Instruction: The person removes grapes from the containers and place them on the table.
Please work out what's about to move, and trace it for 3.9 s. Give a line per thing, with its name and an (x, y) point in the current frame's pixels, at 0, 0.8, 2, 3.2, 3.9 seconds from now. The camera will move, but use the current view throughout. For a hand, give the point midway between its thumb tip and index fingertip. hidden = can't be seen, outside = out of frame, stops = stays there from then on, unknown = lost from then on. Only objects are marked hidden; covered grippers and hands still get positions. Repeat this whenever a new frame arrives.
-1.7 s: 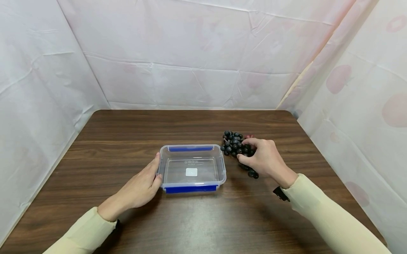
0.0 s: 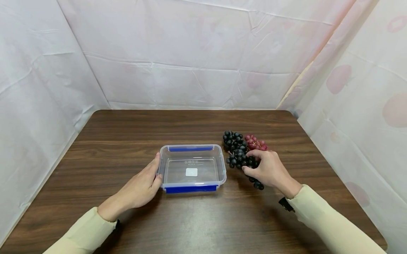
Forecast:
bunch of black grapes: (247, 166) (248, 171) (249, 175) stops
right hand: (244, 163) (246, 167) (247, 172) (248, 175) (246, 171)

